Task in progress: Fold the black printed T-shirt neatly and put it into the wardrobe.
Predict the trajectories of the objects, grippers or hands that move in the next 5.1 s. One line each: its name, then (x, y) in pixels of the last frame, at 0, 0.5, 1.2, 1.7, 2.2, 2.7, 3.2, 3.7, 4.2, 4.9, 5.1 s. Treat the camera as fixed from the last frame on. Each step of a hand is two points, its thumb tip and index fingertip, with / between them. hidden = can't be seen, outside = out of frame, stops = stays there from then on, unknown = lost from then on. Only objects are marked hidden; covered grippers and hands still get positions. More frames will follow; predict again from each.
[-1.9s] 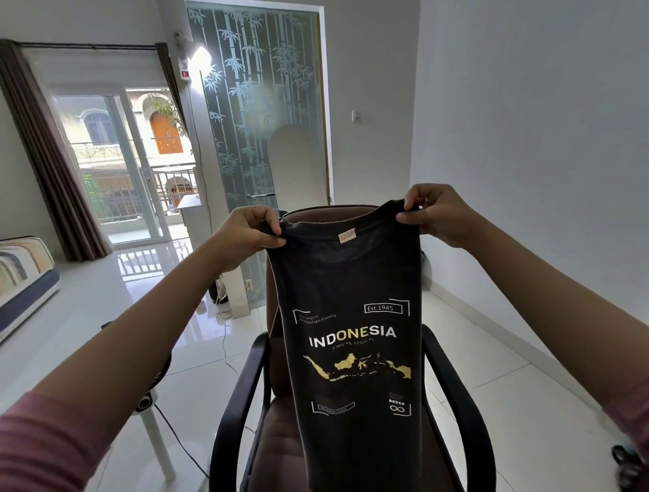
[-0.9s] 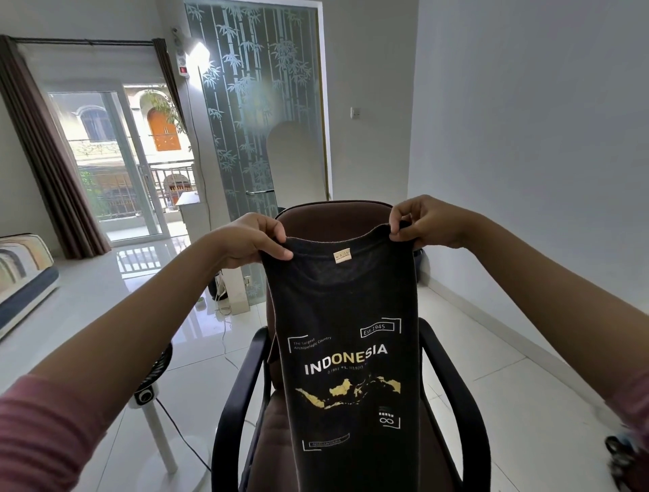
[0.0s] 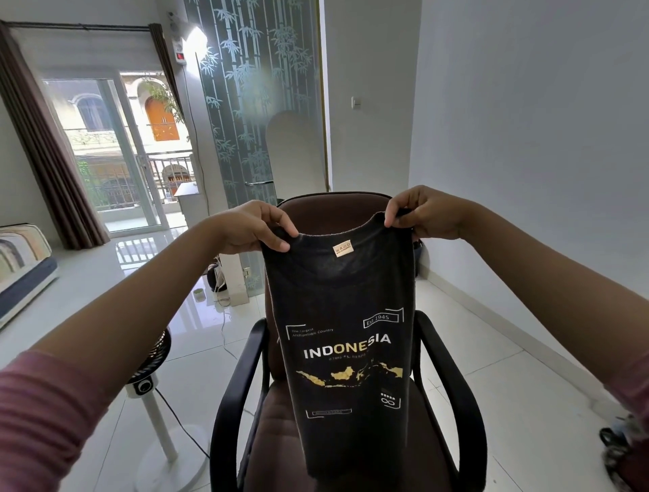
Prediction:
black printed T-shirt: (347, 357) (351, 365) (336, 316) (330, 276) (339, 417) outside outside outside outside stops
left hand: (285, 253)/(294, 239) (291, 240)/(305, 227) (295, 228)/(307, 220) (301, 224)/(312, 217) (299, 369)/(318, 356) outside outside (308, 454)/(313, 444) (308, 482)/(301, 463) (305, 469)/(307, 454) (304, 467)/(303, 449)
right hand: (393, 225)/(387, 231) (393, 224)/(392, 225) (376, 219)/(366, 217) (372, 218)/(362, 214) (396, 352)/(388, 356) outside outside (379, 455)/(379, 448) (388, 485)/(397, 476) (384, 470)/(390, 457) (386, 466)/(386, 461)

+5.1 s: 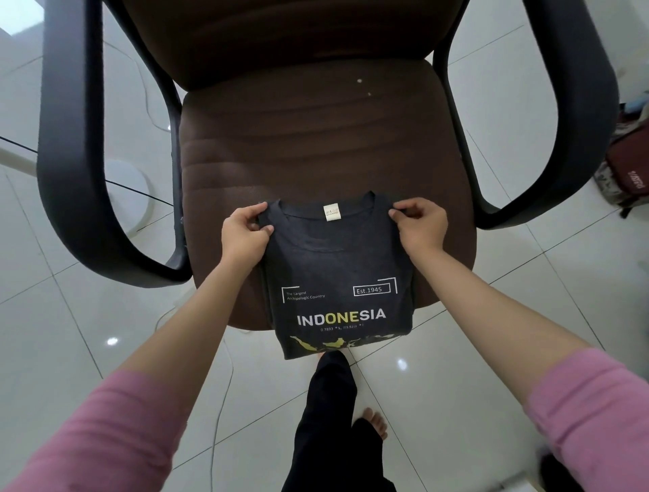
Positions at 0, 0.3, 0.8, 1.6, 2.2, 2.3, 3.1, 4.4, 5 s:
black printed T-shirt: (339, 276) (338, 278) (338, 280) (440, 387) hidden hidden hidden hidden hidden
left hand: (271, 226)/(263, 204) (278, 240)/(265, 221) (285, 255)/(287, 241) (346, 324)/(365, 308) unknown
right hand: (392, 211)/(392, 206) (378, 226)/(391, 212) (385, 250)/(379, 241) (532, 398)/(567, 364) unknown

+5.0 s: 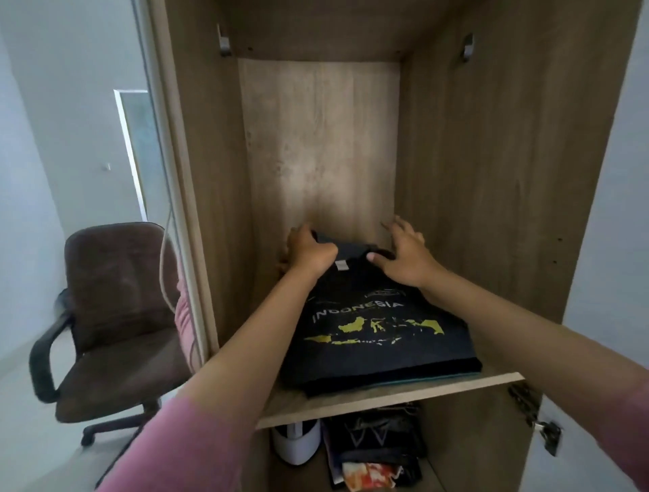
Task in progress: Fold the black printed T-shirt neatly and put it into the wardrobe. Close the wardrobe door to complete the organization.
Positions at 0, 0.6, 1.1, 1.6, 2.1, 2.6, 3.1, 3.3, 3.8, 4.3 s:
black printed T-shirt: (370, 320) (354, 310) (367, 324) (367, 324) (367, 324) (367, 324) hidden hidden hidden hidden
white wardrobe door: (608, 274) (608, 274) (608, 274) (608, 274) outside outside (454, 399) (430, 346) (417, 299) (414, 301)
left hand: (335, 252)/(323, 229) (349, 325)/(331, 310) (351, 407)/(299, 366) unknown
right hand: (368, 255)/(383, 219) (370, 315)/(368, 300) (472, 389)/(461, 358) unknown

